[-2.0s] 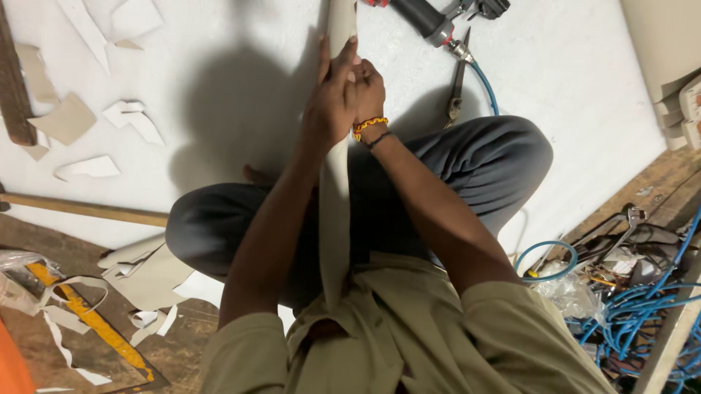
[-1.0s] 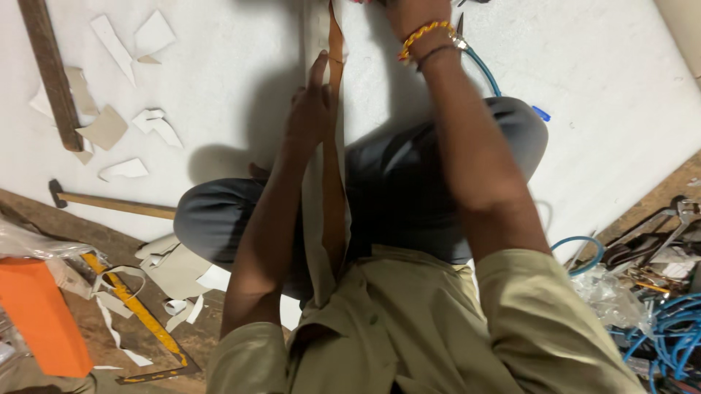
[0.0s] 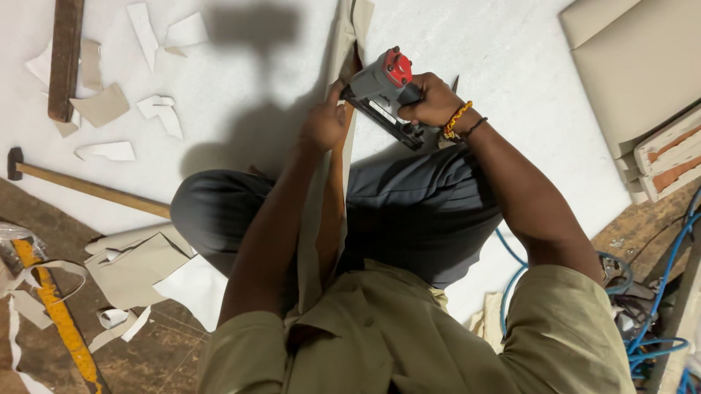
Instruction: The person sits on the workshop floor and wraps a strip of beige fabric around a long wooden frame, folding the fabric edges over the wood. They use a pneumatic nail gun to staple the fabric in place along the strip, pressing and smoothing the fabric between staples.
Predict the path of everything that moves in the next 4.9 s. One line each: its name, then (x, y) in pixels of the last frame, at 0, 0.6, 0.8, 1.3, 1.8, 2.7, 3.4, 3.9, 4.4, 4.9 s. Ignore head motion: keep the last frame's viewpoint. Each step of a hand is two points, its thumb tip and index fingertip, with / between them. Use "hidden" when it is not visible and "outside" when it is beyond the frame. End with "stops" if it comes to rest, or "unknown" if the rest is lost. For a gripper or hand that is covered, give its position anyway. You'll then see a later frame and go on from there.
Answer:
long wooden frame wrapped in beige fabric: (336, 153) (336, 153) (336, 150) (336, 149) (335, 143) (95, 152) (284, 22) (364, 93) (377, 173) (364, 144)
red and grey pneumatic nail gun: (386, 90) (399, 87) (388, 86) (430, 33) (430, 32) (435, 46) stops
left hand: (343, 108)/(338, 78) (341, 108)/(338, 76) (341, 108)/(337, 75) (340, 107)/(335, 71) (315, 93)/(326, 99) (260, 168)/(285, 123) outside/(231, 21) (330, 132)/(329, 139) (351, 226)/(333, 210) (355, 227)/(345, 188)
right hand: (400, 114)/(394, 104) (407, 109)/(404, 97) (399, 108)/(394, 94) (433, 66)/(446, 35) (424, 52)/(423, 37) (350, 133)/(333, 96) (336, 167)/(365, 139) (341, 193)/(377, 150) (349, 211)/(381, 183) (338, 209)/(362, 176)

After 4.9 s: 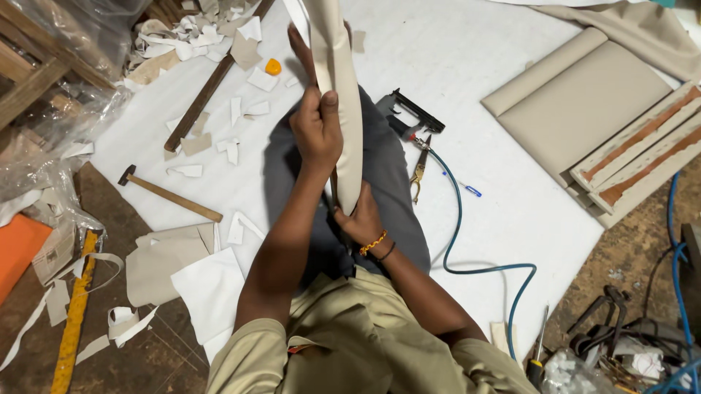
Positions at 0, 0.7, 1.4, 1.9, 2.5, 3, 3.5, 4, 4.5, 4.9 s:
long wooden frame wrapped in beige fabric: (345, 109) (311, 98) (322, 103) (328, 100) (338, 102) (335, 97) (340, 107) (334, 108) (350, 115) (344, 106)
left hand: (328, 95)/(327, 100) (291, 79)/(303, 94) (306, 88)/(320, 98) (312, 88)/(325, 104) (322, 84)/(332, 106) (324, 84)/(332, 106) (327, 83)/(337, 102) (321, 75)/(330, 91) (337, 76)/(338, 89) (330, 78)/(333, 91)
right hand: (336, 205)/(354, 176) (318, 173)/(330, 128) (331, 73)/(323, 67) (323, 70)/(330, 48) (322, 123)/(349, 92) (313, 116)/(341, 73) (324, 68)/(338, 39) (334, 23)/(316, 48) (366, 90)/(342, 95) (356, 71)/(344, 74)

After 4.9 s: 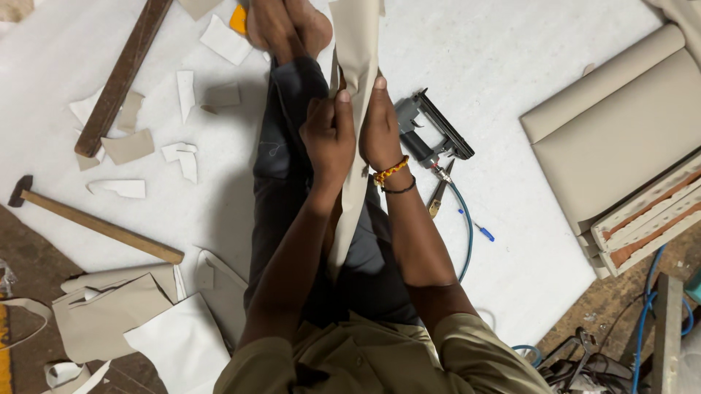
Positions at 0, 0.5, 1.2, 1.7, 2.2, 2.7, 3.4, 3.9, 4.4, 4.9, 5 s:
long wooden frame wrapped in beige fabric: (357, 131) (368, 125) (376, 136) (374, 148) (373, 142) (351, 136) (331, 137) (310, 136) (296, 153) (300, 152) (303, 152)
red and grey pneumatic nail gun: (429, 127) (430, 121) (481, 101) (345, 106) (340, 103) (515, 206) (480, 246) stops
left hand: (344, 95)/(345, 107) (359, 91)/(357, 102) (371, 73)/(371, 85) (375, 80)/(370, 86) (363, 80)/(361, 80) (331, 70)/(331, 95) (322, 136)/(317, 140) (304, 152)/(295, 146) (283, 165)/(285, 182) (280, 160)/(290, 177) (284, 158)/(294, 175)
right hand: (382, 82)/(358, 66) (408, 134)/(424, 130) (502, 144)/(503, 112) (406, 133)/(410, 106) (408, 126)/(415, 95) (506, 225)/(527, 215) (437, 214)/(444, 208) (324, 106)/(293, 110) (309, 113)/(276, 113) (294, 142)/(295, 115) (306, 136)/(307, 112)

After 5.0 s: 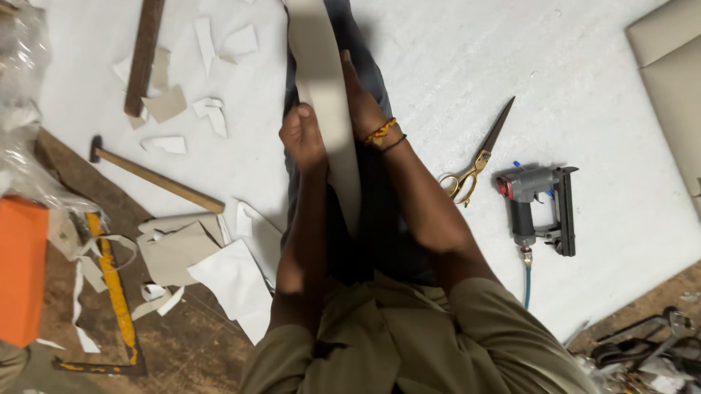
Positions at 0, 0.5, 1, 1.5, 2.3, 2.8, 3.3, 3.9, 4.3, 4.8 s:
long wooden frame wrapped in beige fabric: (329, 98) (346, 96) (360, 85) (354, 95) (399, 113) (410, 96) (424, 86) (409, 82) (386, 78) (372, 84)
red and grey pneumatic nail gun: (537, 205) (537, 205) (537, 205) (537, 205) (551, 194) (566, 187) (371, 144) (424, 118) (604, 190) (551, 216)
left hand: (304, 108)/(318, 126) (322, 93)/(343, 109) (334, 84)/(354, 107) (329, 82)/(351, 105) (397, 74)/(383, 104) (409, 65)/(399, 93) (418, 46)/(415, 67) (393, 53)/(391, 73) (371, 58)/(372, 68) (357, 37)/(356, 63)
right hand: (332, 79)/(335, 50) (334, 138)/(372, 65) (324, 141)/(357, 76) (341, 133)/(358, 85) (519, 210)/(551, 208) (562, 214)/(570, 201) (445, 162)/(446, 130) (490, 156)/(490, 97) (579, 211)/(615, 198) (526, 211)/(543, 208)

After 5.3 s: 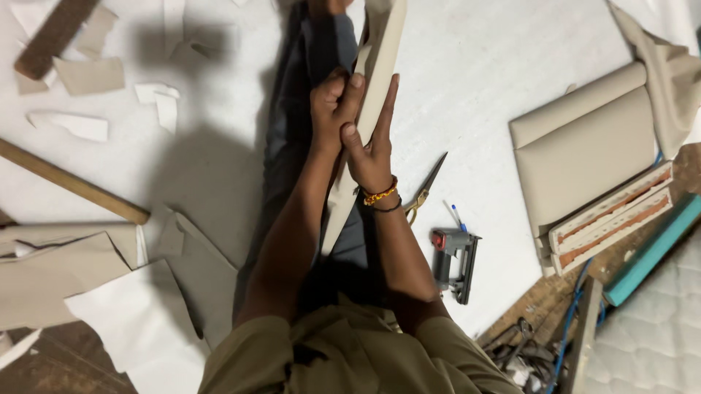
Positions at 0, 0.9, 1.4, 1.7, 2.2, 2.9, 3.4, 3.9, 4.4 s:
long wooden frame wrapped in beige fabric: (368, 109) (372, 126) (466, 148) (477, 148) (486, 142) (455, 133) (417, 127) (372, 139) (342, 130)
red and grey pneumatic nail gun: (455, 260) (455, 260) (453, 257) (480, 270) (466, 303) (450, 259) (481, 273) (447, 280) (451, 285)
left hand: (360, 74)/(352, 101) (384, 72)/(382, 92) (465, 167)/(434, 167) (472, 166)/(435, 167) (478, 159)/(446, 163) (455, 142)/(452, 135) (426, 134)/(398, 136) (359, 200)/(342, 198) (330, 165)/(324, 169)
right hand: (343, 125)/(395, 75) (451, 224)/(463, 219) (429, 246)/(451, 248) (471, 272)/(476, 267) (473, 306)/(505, 266) (461, 275)/(483, 247) (462, 273)/(485, 270) (419, 277)/(434, 274) (337, 146)/(352, 95)

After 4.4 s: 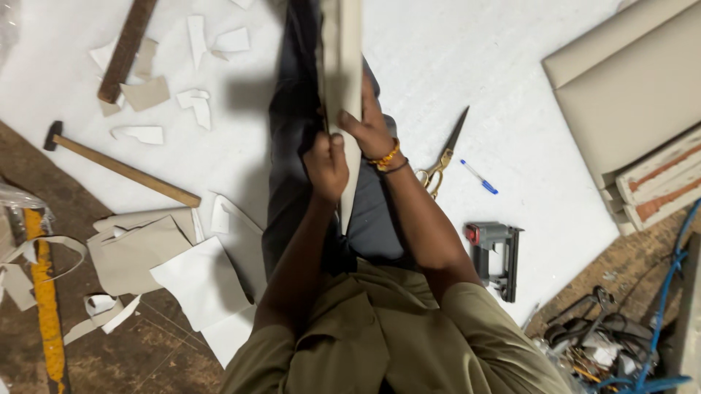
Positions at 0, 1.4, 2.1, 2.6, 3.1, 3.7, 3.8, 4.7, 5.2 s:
long wooden frame wrapped in beige fabric: (345, 98) (330, 126) (336, 133) (354, 130) (373, 134) (370, 137) (369, 133) (381, 147) (381, 159)
left hand: (339, 134)/(337, 141) (313, 101)/(319, 116) (315, 103)/(330, 117) (338, 111)/(351, 118) (361, 112)/(367, 130) (357, 117)/(368, 138) (356, 118)/(367, 139) (368, 107)/(373, 127) (371, 103)/(369, 129)
right hand: (339, 113)/(350, 63) (327, 184)/(346, 128) (331, 170)/(346, 109) (350, 177)/(359, 114) (367, 143)/(394, 92) (360, 135)/(380, 93) (361, 135)/(382, 92) (442, 146)/(449, 122) (480, 260)/(506, 263)

